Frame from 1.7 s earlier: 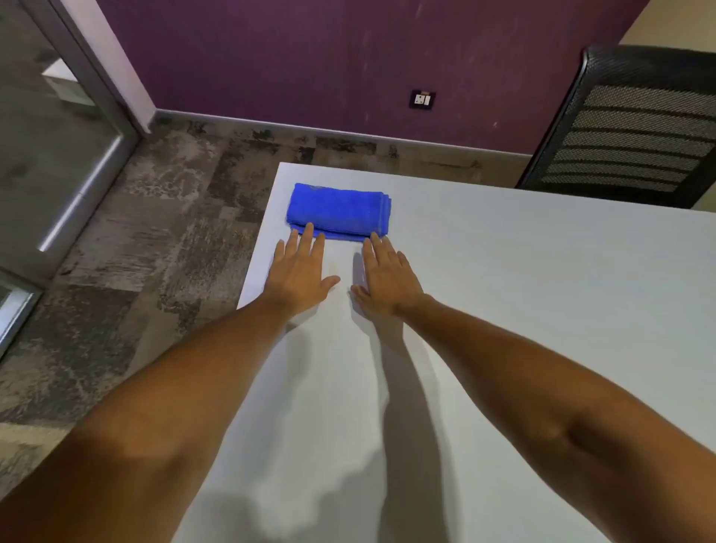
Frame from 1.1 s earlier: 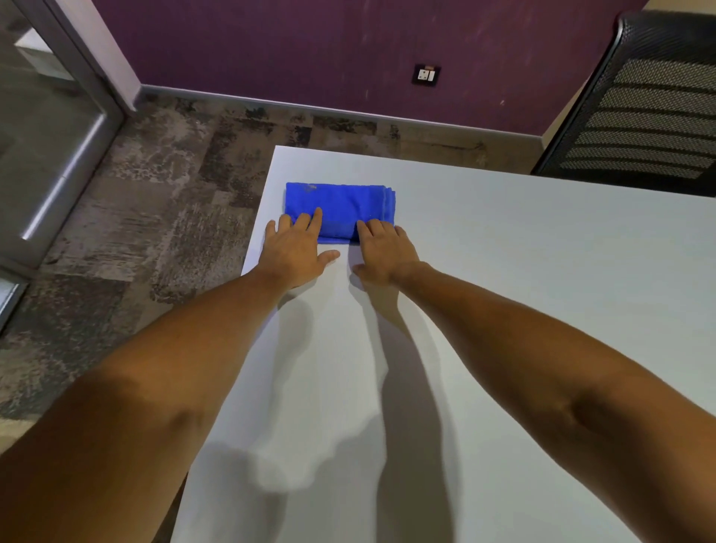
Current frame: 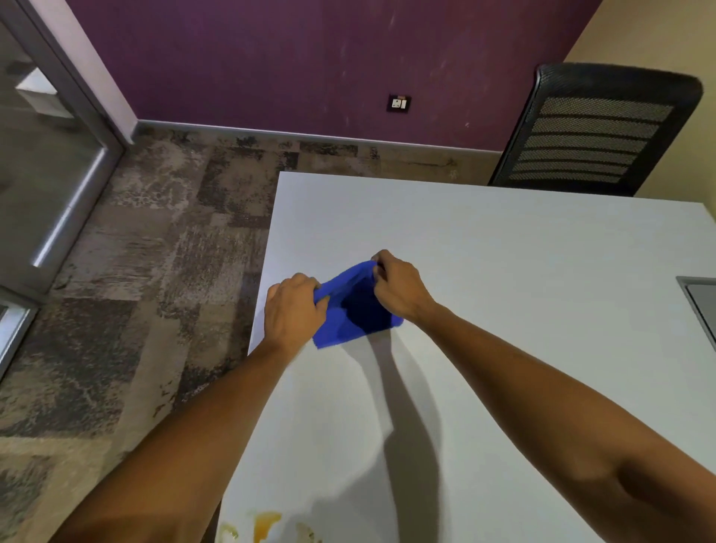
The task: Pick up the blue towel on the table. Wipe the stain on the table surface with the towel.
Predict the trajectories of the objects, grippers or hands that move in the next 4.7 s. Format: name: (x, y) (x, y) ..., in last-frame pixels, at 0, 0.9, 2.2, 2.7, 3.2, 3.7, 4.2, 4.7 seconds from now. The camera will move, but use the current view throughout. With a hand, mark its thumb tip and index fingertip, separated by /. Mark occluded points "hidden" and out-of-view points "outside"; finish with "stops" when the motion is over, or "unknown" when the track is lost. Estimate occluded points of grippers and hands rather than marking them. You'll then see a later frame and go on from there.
blue towel: (356, 305) (323, 529) outside outside outside outside outside outside
left hand: (323, 296)/(316, 297) (277, 417)/(321, 396) outside outside outside outside outside outside
right hand: (384, 273)/(375, 275) (441, 513)/(454, 405) outside outside outside outside outside outside/(447, 539)

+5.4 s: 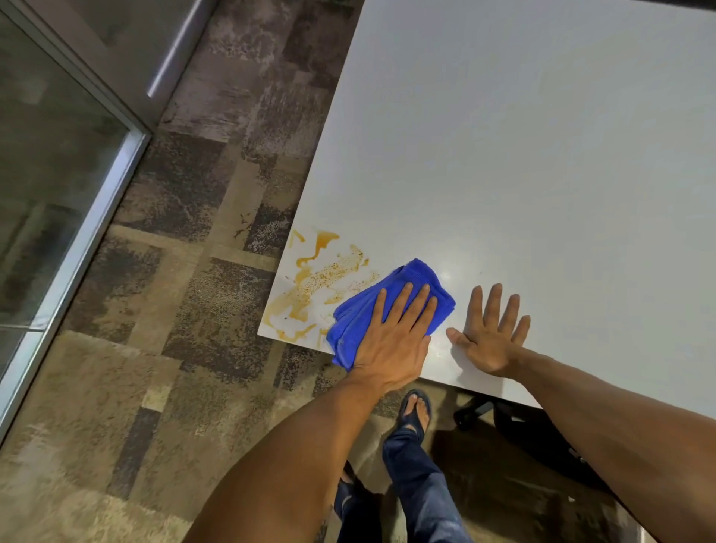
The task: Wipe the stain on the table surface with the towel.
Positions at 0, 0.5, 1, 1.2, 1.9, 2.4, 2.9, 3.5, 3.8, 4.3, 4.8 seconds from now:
blue towel: (388, 310) (369, 281) (333, 249) (322, 253) (283, 307) (269, 301) (355, 302) (287, 295) (257, 305) (317, 283) (352, 294)
left hand: (424, 336)/(426, 297) (407, 290)/(396, 254) (366, 243)/(341, 217) (353, 242)/(326, 218) (289, 280)/(270, 275) (299, 273)/(284, 275) (392, 316)/(386, 278) (314, 290)/(299, 260) (277, 287)/(260, 266) (341, 285)/(338, 246) (386, 299)/(379, 264)

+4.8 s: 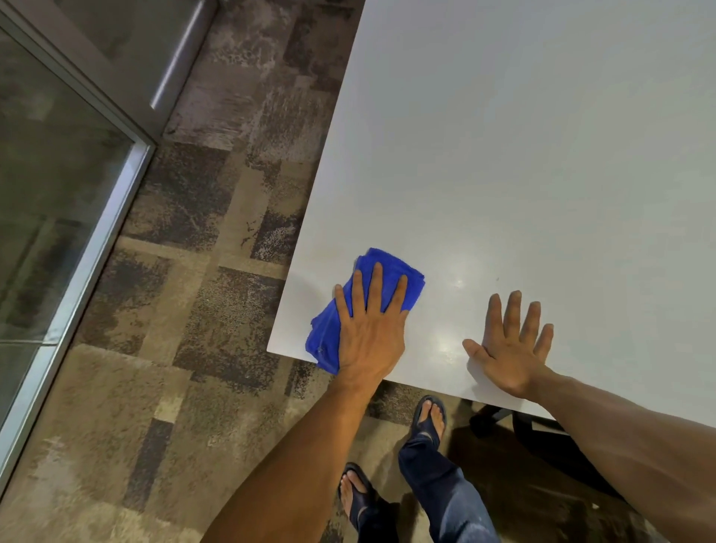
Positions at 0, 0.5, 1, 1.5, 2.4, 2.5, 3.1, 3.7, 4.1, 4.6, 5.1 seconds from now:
blue towel: (364, 307) (293, 245) (322, 240) (371, 284) (386, 304) (394, 310) (268, 305) (345, 353) (257, 342) (198, 524) (267, 464)
left hand: (400, 311)/(392, 274) (319, 229)/(303, 209) (348, 245)/(357, 213) (397, 295)/(402, 251) (396, 319)/(426, 278) (407, 331)/(440, 289) (295, 289)/(280, 264) (368, 358)/(364, 316) (276, 330)/(260, 310) (193, 474)/(198, 483) (243, 462)/(261, 439)

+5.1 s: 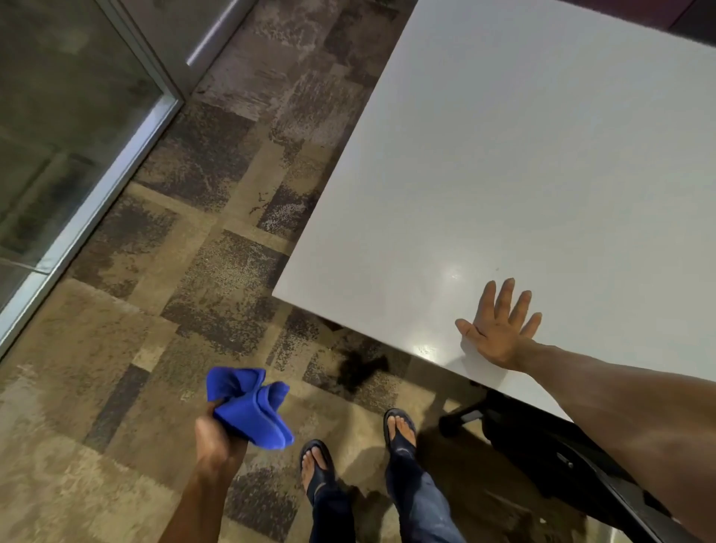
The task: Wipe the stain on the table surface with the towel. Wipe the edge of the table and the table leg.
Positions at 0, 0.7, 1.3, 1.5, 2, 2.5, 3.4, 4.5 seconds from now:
blue towel: (251, 405) (285, 466) (309, 441) (325, 434) (318, 449) (325, 437) (378, 351) (361, 305)
left hand: (229, 398)/(248, 382) (260, 467)/(275, 451) (289, 444)/(300, 425) (298, 437)/(308, 414) (287, 452)/(287, 426) (290, 437)/(298, 411) (345, 347)/(343, 341) (331, 300)/(325, 310)
right hand: (457, 321)/(490, 288) (420, 313)/(431, 284) (406, 303)/(421, 273) (406, 302)/(421, 272) (404, 304)/(420, 271) (407, 307)/(428, 281) (418, 303)/(429, 274) (414, 307)/(427, 276)

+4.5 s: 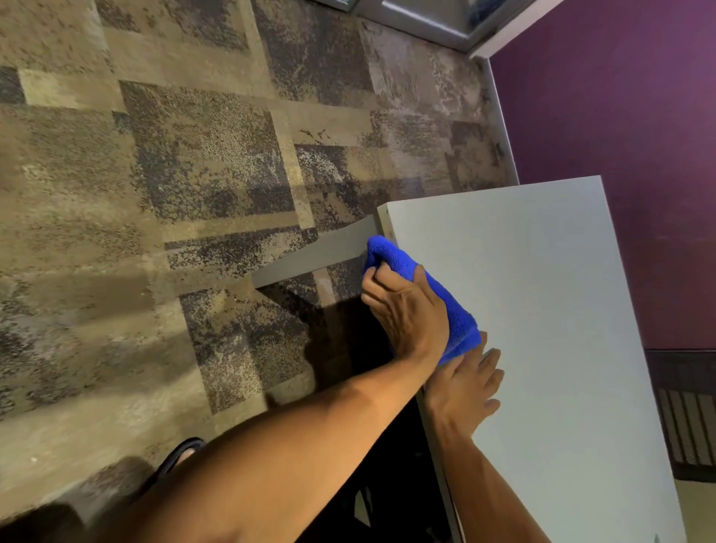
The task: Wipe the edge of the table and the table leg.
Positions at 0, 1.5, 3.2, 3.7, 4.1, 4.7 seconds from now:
blue towel: (436, 300) (407, 357) (398, 392) (416, 313) (392, 196) (328, 192)
left hand: (416, 268)/(390, 269) (396, 346)/(364, 311) (388, 347)/(368, 356) (403, 259)/(381, 267) (383, 139)/(351, 145) (306, 173)/(316, 163)
right hand: (456, 349)/(485, 337) (456, 351)/(480, 339) (450, 346)/(478, 333) (451, 346)/(480, 331) (441, 349)/(474, 330) (439, 345)/(472, 329)

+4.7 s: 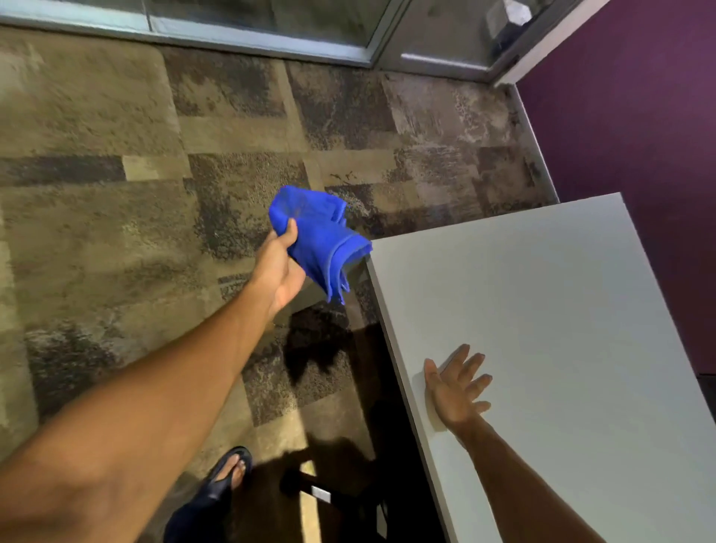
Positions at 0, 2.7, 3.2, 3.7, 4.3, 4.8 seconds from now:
blue towel: (319, 237) (381, 179) (383, 148) (439, 195) (424, 234) (340, 253)
left hand: (300, 225)/(309, 216) (370, 189)/(369, 175) (374, 154)/(373, 141) (415, 196)/(430, 188) (393, 240)/(427, 229) (317, 237)/(352, 251)
right hand: (423, 361)/(459, 347) (425, 318)/(465, 340) (425, 334)/(463, 343) (437, 334)/(465, 344) (431, 344)/(456, 351) (438, 335)/(464, 343)

